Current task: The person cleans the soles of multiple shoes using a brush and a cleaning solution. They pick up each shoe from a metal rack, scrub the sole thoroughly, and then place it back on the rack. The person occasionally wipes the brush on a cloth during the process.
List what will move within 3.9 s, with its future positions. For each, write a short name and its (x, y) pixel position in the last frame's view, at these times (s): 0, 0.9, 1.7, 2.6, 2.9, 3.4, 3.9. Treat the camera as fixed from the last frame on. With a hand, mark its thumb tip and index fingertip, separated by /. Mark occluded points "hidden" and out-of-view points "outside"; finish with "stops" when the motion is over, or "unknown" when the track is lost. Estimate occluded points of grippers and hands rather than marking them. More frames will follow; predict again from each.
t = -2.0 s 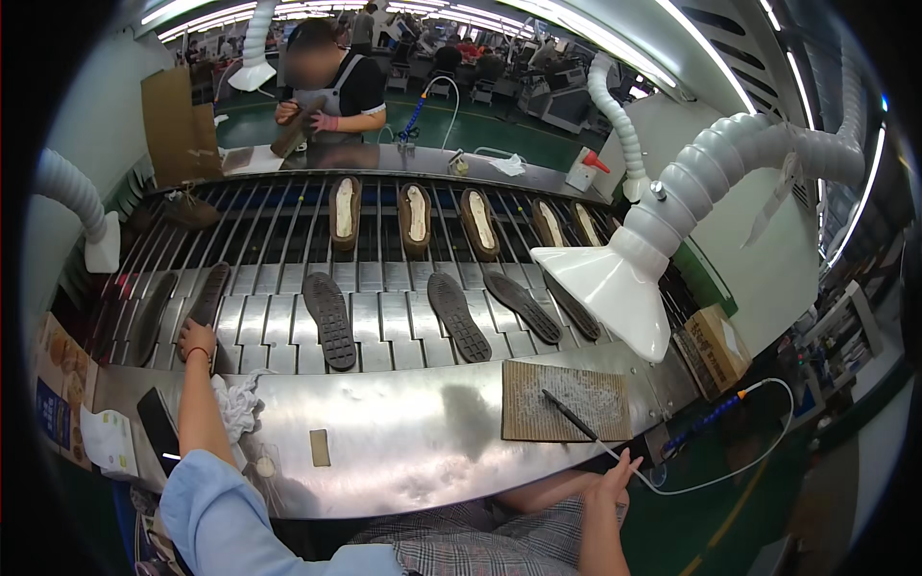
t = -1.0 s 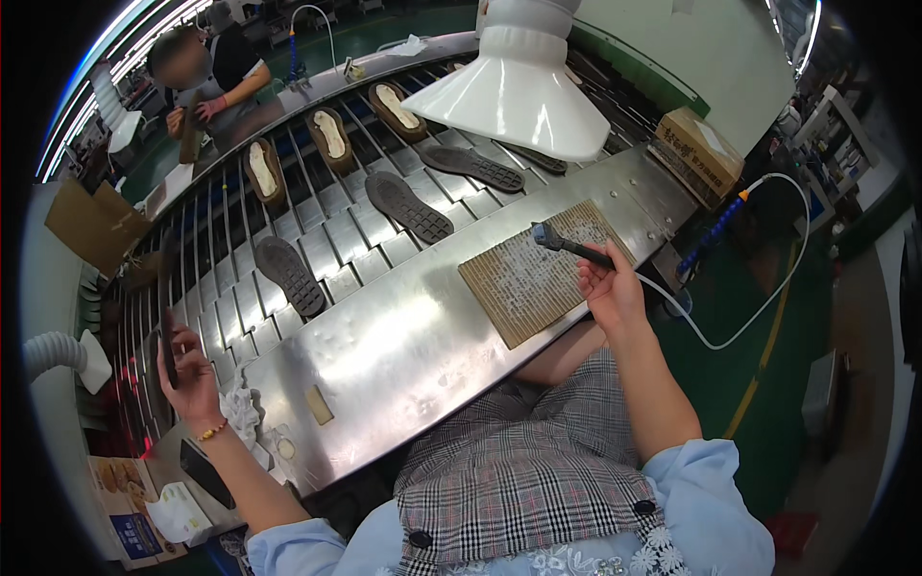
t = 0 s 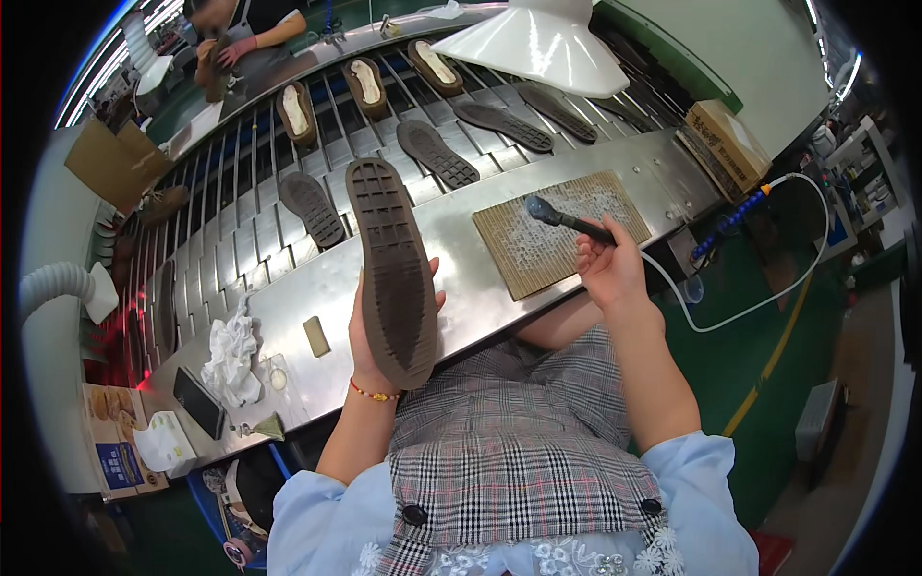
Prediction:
brown rubber shoe sole: (393, 271) (363, 255) (327, 275) (365, 299) (367, 303) (370, 315) (368, 323)
black brush with feed tube: (572, 223) (427, 363) (436, 400) (476, 344) (474, 381) (508, 396) (527, 379)
left hand: (364, 272)/(400, 244) (337, 276)/(362, 226) (272, 283)/(331, 221) (305, 266)/(353, 248) (308, 266)/(361, 250) (295, 278)/(355, 261) (281, 301)/(347, 285)
right hand: (608, 216)/(581, 219) (430, 416)/(420, 377) (431, 445)/(423, 408) (480, 425)/(454, 404) (484, 417)/(463, 394) (514, 419)/(487, 399) (530, 405)/(502, 389)

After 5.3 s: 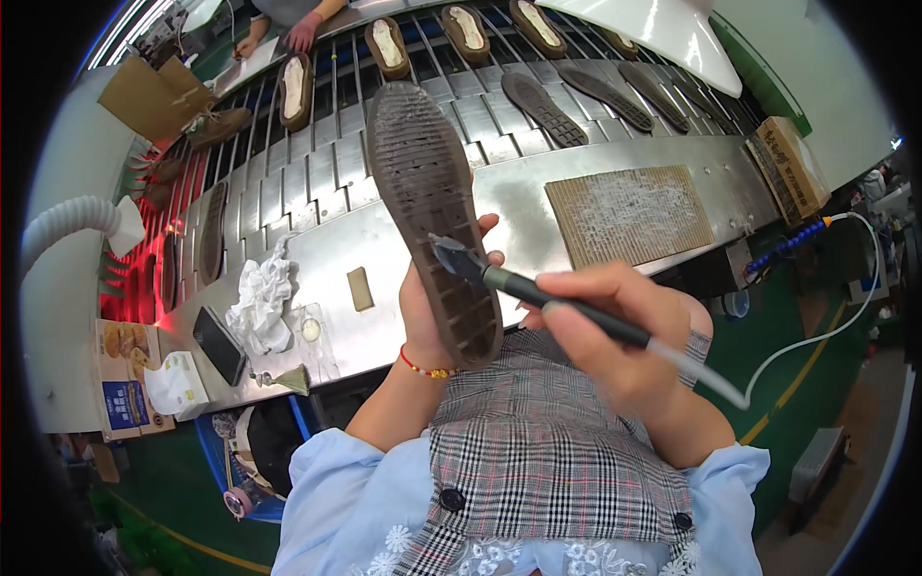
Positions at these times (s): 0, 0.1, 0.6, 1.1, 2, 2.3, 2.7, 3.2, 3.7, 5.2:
brown rubber shoe sole: (434, 219) (427, 218) (363, 208) (322, 213) (410, 231) (435, 239) (465, 260) (476, 280) (458, 267) (404, 239)
black brush with feed tube: (533, 292) (523, 316) (488, 400) (492, 389) (527, 410) (544, 377) (569, 392) (593, 361) (617, 315) (626, 193)
left hand: (415, 230)/(449, 187) (412, 238)/(458, 202) (354, 254)/(398, 185) (304, 245)/(341, 168) (356, 204)/(413, 157) (376, 201)/(439, 158) (402, 206)/(491, 184) (404, 223)/(497, 220) (366, 228)/(474, 224) (334, 204)/(415, 187)
right hand: (555, 308)/(548, 272) (532, 348)/(538, 306) (509, 426)/(500, 391) (509, 429)/(505, 394) (557, 431)/(532, 414) (581, 422)/(561, 402) (623, 406)/(598, 399) (638, 378)/(613, 372) (656, 358)/(637, 344) (663, 210)/(641, 189)

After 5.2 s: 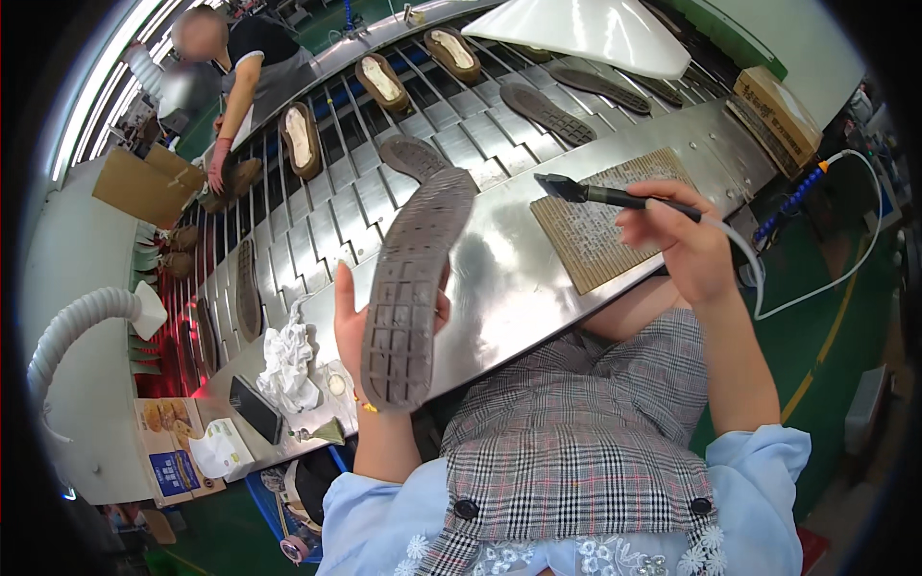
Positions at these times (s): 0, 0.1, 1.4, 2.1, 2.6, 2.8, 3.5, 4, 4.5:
brown rubber shoe sole: (413, 285) (381, 271) (316, 243) stops
black brush with feed tube: (617, 197) (629, 207) (652, 228) (657, 231) (658, 233) (668, 228) (666, 237) (651, 245) (634, 238)
crumpled white cloth: (288, 367) (288, 367) (558, 269) (551, 263) (529, 322) (535, 256) (546, 234) (498, 337) (497, 333)
left hand: (335, 269)/(406, 238) (313, 254)/(380, 225) (554, 293)/(548, 268) (582, 281)/(546, 254) (526, 339)/(538, 316) (527, 273)/(542, 251) (535, 241)/(545, 224) (496, 353)/(509, 332) (498, 346)/(509, 327)
right hand: (658, 207)/(632, 189) (653, 218)/(634, 201) (612, 270)/(635, 232) (612, 273)/(639, 234) (611, 276)/(640, 236) (620, 264)/(650, 228) (626, 265)/(651, 235) (608, 278)/(633, 248) (596, 269)/(616, 241)

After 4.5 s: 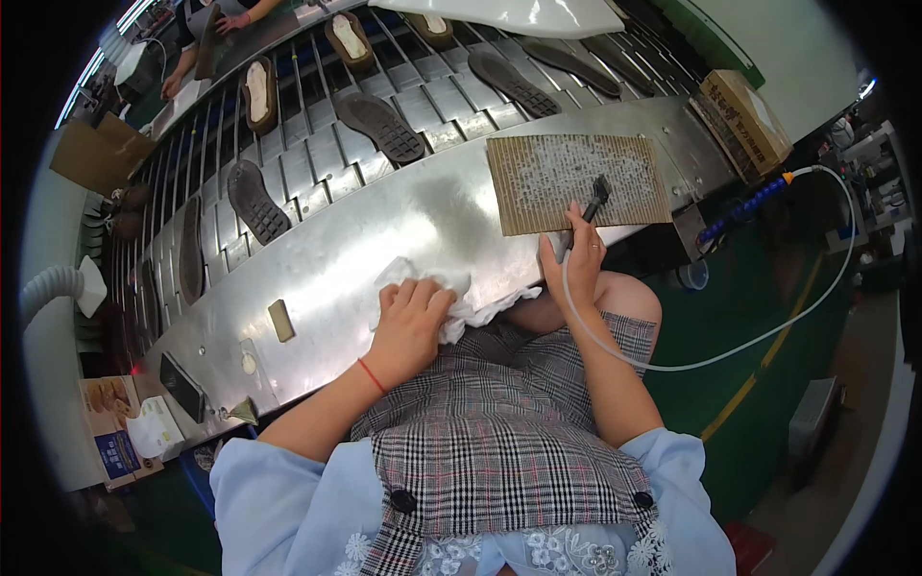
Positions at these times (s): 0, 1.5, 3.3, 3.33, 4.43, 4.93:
black brush with feed tube: (588, 213) (576, 219) (509, 220) (508, 220) (499, 232) (423, 296)
crumpled white cloth: (439, 298) (370, 355) (360, 344) (358, 355) (253, 356) (170, 379)
stained corrugated cardboard pad: (576, 183) (465, 206) (465, 206) (465, 206) (465, 206) (391, 272)
left hand: (440, 313)/(452, 294) (377, 362)/(384, 339) (391, 320)/(396, 307) (388, 340)/(395, 327) (309, 306)/(299, 290) (197, 286)/(186, 280)
right hand: (545, 241)/(569, 215) (542, 248)/(556, 220) (480, 266)/(492, 225) (480, 268)/(491, 226) (480, 278)/(483, 240) (423, 349)/(406, 314)

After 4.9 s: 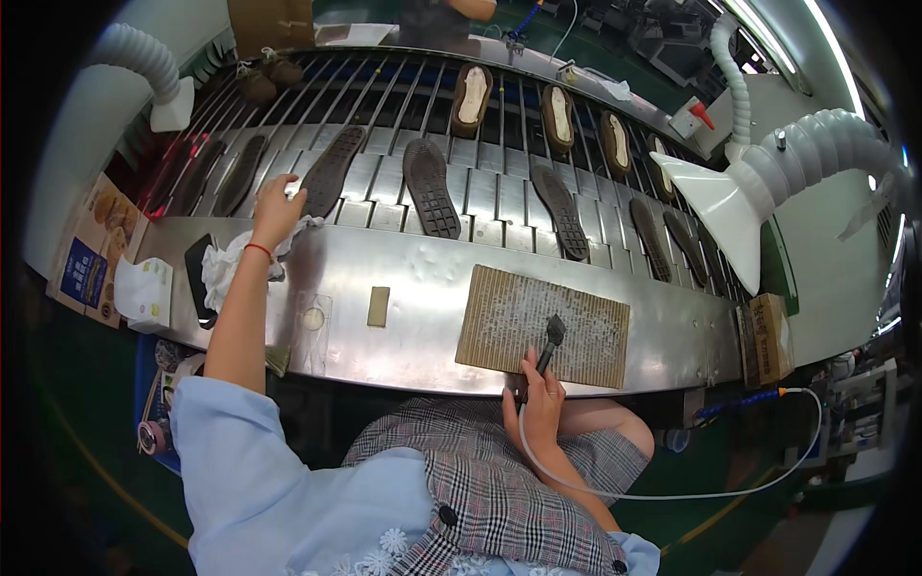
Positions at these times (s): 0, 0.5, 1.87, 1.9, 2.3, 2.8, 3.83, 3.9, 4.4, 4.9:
brown rubber shoe sole: (330, 171) (336, 152) (424, 297) (436, 294) (398, 276) (524, 324) (470, 260) (459, 259) (469, 333) (474, 356)
black brush with feed tube: (545, 356) (559, 358) (548, 350) (553, 353) (542, 346) (582, 384) (486, 451) (481, 470) (484, 494) (538, 458)
left hand: (300, 196)/(292, 180) (328, 156)/(329, 156) (402, 283)/(430, 265) (409, 290)/(433, 268) (390, 288)/(405, 264) (467, 299)/(526, 286) (386, 236)/(469, 203) (381, 231)/(460, 196) (429, 254)/(509, 257) (448, 268)/(516, 296)
right hand: (512, 395)/(527, 363) (564, 371)/(567, 350) (571, 358)/(555, 342) (570, 360)/(554, 344) (563, 357)/(547, 344) (620, 405)/(590, 367) (511, 507)/(505, 460) (521, 512)/(513, 467) (533, 523)/(514, 490) (571, 518)/(549, 494)

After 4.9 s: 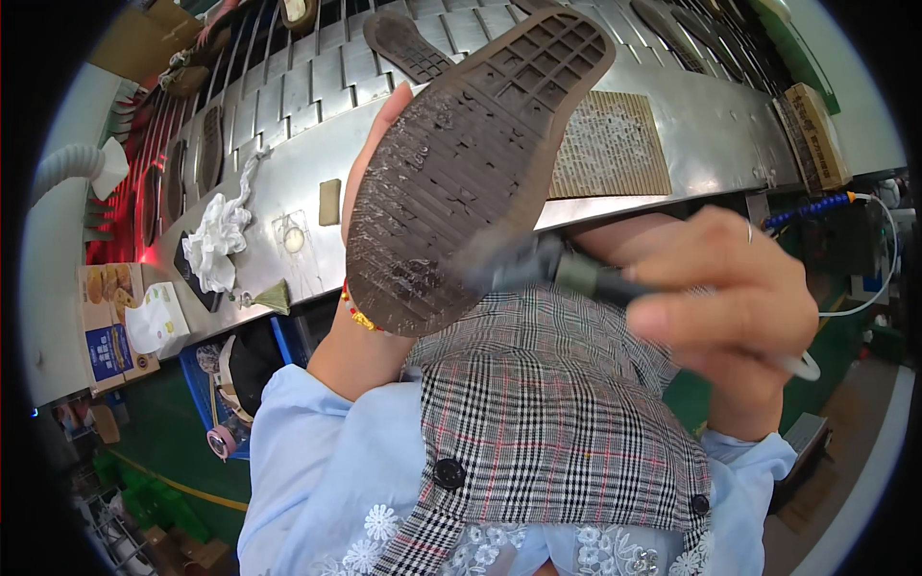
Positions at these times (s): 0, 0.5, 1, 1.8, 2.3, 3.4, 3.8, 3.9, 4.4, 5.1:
brown rubber shoe sole: (468, 170) (500, 200) (512, 200) (483, 210) (393, 87) (289, 95) (364, 98) (384, 102) (464, 131) (509, 182)
black brush with feed tube: (598, 282) (646, 274) (696, 282) (650, 234) (569, 277) (525, 308) (528, 329) (516, 348) (563, 372) (636, 324)
left hand: (402, 91)/(508, 93) (386, 110)/(507, 108) (394, 128)/(512, 138) (491, 219)/(566, 221) (413, 105)/(478, 47) (244, 114)/(306, 15) (308, 81)/(383, 16) (325, 77)/(405, 17) (397, 75)/(519, 57) (414, 105)/(537, 123)
right hand: (670, 375)/(629, 338) (719, 363)/(685, 346) (771, 348)/(749, 303) (726, 237)/(671, 208) (582, 352)/(597, 284) (562, 386)/(545, 335) (581, 388)/(549, 353) (581, 404)/(543, 373) (642, 412)/(604, 387) (700, 351)/(675, 354)

